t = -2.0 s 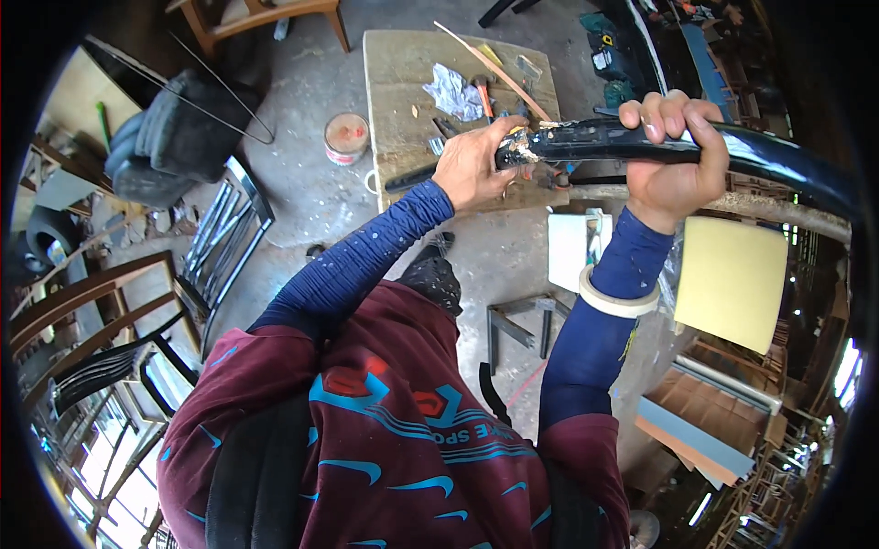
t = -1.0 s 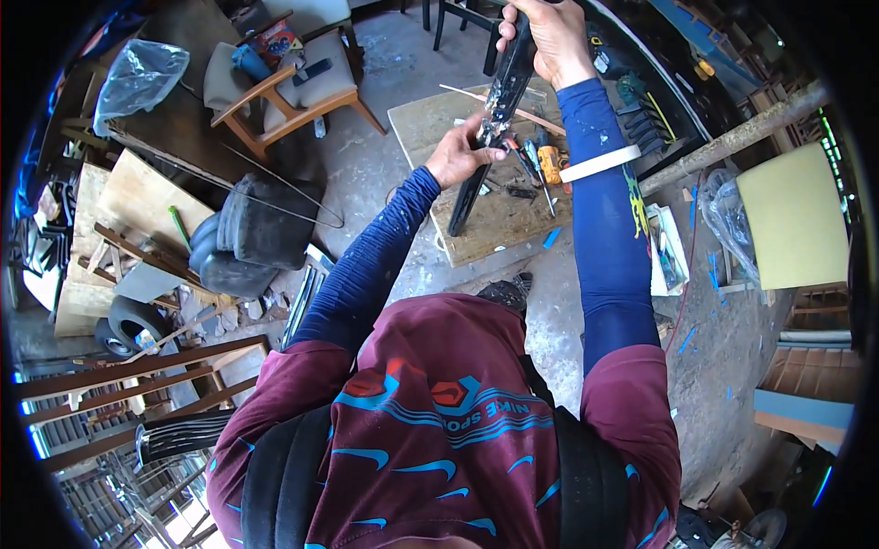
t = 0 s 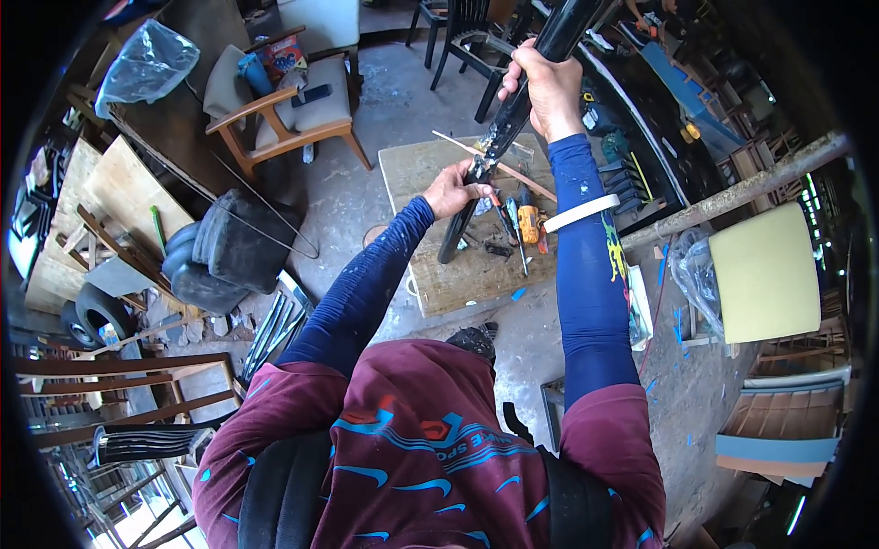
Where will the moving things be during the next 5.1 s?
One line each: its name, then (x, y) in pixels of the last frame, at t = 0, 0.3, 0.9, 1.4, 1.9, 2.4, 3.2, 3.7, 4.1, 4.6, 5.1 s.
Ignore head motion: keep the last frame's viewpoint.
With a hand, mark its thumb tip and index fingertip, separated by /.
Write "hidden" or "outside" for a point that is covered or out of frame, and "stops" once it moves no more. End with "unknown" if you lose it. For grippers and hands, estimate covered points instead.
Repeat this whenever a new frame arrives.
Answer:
long curved black wooden chair leg with a splintered break: (499, 137) (497, 115) (506, 40) (494, 123) (501, 159) (514, 162) (506, 193) (515, 177) (522, 176) (525, 175) (550, 181)
left hand: (491, 190)/(491, 179) (503, 166)/(479, 119) (500, 158)/(479, 132) (501, 188)/(475, 145) (496, 195)/(483, 190) (508, 209)/(499, 197) (500, 249)/(502, 223) (509, 231)/(510, 210) (521, 217)/(514, 197) (511, 184)/(504, 186) (534, 196)/(526, 197)
right hand: (514, 50)/(517, 51) (507, 48)/(511, 49) (480, 47)/(494, 57) (497, 88)/(499, 68) (538, 81)/(540, 64) (547, 72)/(545, 88) (529, 79)/(536, 95) (526, 75)/(540, 90) (530, 68)/(542, 82) (533, 63)/(540, 53) (541, 71)/(552, 72)

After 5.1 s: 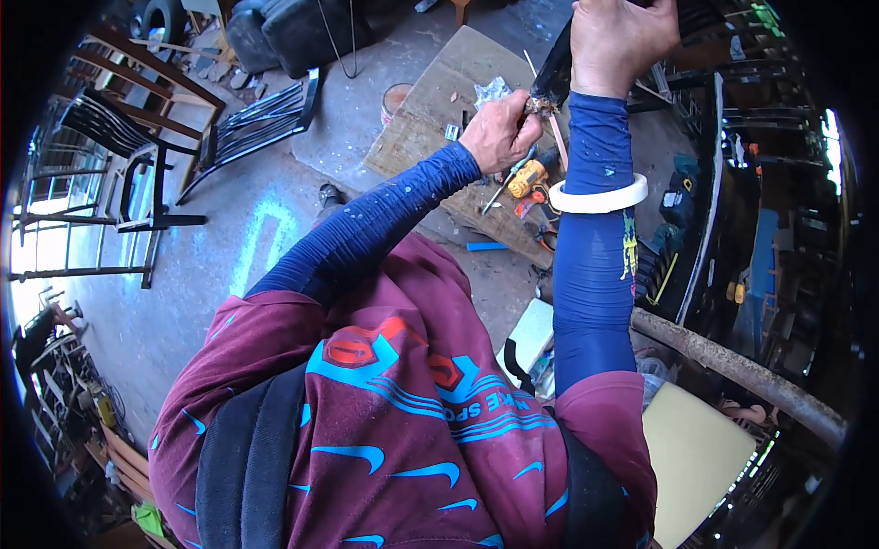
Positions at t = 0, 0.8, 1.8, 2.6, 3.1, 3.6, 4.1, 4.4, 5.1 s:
long curved black wooden chair leg with a splintered break: (548, 88) (532, 71) (487, 63) (525, 57) (534, 56) (522, 58) (521, 58) (529, 62) (546, 87)
left hand: (533, 114)/(525, 111) (522, 108)/(514, 88) (487, 118)/(483, 100) (517, 116)/(506, 101) (518, 125)/(511, 110) (515, 127)/(516, 114) (503, 85)/(518, 72) (512, 95)/(521, 85) (522, 113)/(534, 97)
right hand: outside outside outside outside outside outside outside outside (620, 19)/(629, 11)

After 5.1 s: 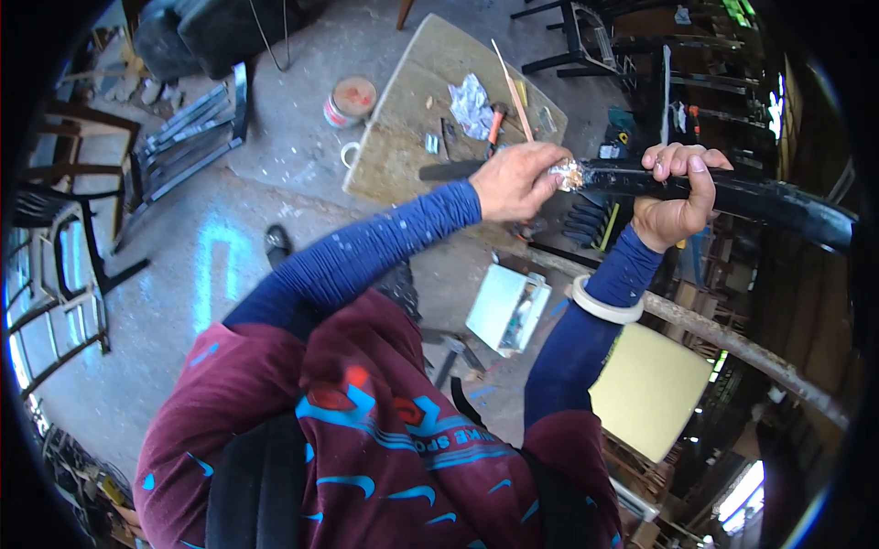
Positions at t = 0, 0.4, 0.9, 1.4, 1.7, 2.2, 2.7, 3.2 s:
long curved black wooden chair leg with a splintered break: (599, 176) (608, 189) (607, 199) (604, 193) (600, 203) (493, 170) (379, 150) (407, 99)
left hand: (556, 175)/(566, 157) (572, 192)/(572, 174) (571, 199)/(568, 181) (560, 189)/(561, 172) (551, 193)/(547, 177) (455, 187)/(442, 197) (354, 202)/(350, 200) (386, 122)/(385, 141)
right hand: (695, 160)/(705, 156) (714, 192)/(716, 190) (712, 206)/(713, 202) (696, 191)/(700, 192) (708, 203)/(686, 205) (559, 123)/(551, 128) (409, 87)/(404, 91) (441, 42)/(432, 47)

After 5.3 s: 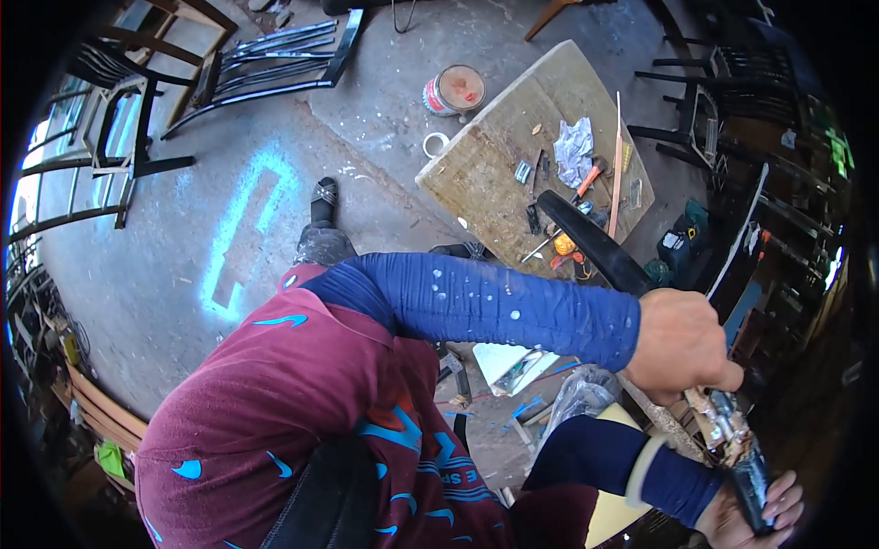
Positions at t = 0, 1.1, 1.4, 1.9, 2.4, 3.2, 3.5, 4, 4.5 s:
long curved black wooden chair leg with a splintered break: (725, 428) (667, 321) (680, 278) (685, 234) (688, 206) (691, 257) (691, 277) (688, 305) (688, 305)
left hand: (676, 385)/(704, 371) (604, 292)/(624, 280) (624, 274)/(660, 233) (652, 240)/(674, 221) (658, 213)/(652, 196) (662, 249)/(653, 225) (654, 281)/(659, 248) (636, 290)/(651, 269) (634, 279)/(644, 268)

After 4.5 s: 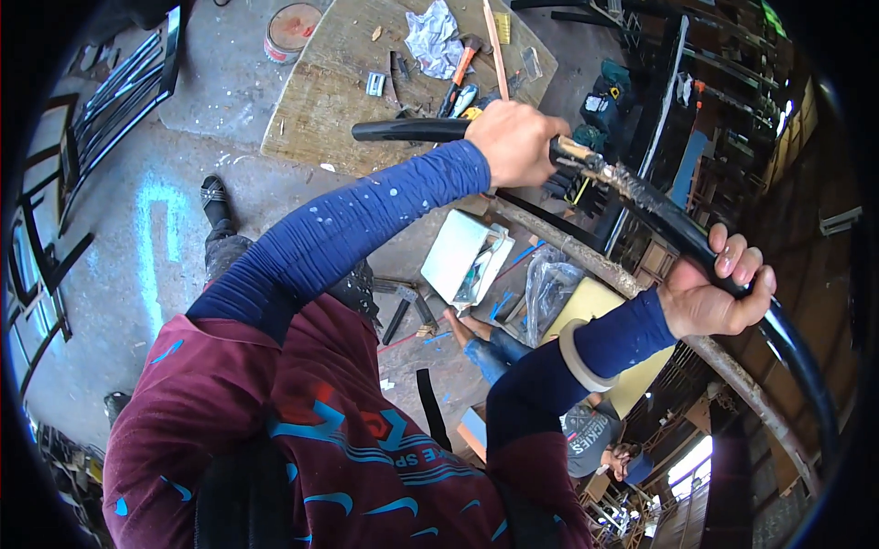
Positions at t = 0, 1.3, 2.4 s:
long curved black wooden chair leg with a splintered break: (625, 184) (609, 248) (596, 230)
left hand: (547, 164)/(557, 148) (550, 191)/(557, 178) (519, 210)/(562, 142)
right hand: (772, 274)/(764, 278) (751, 362)/(740, 362) (710, 307)/(714, 309)

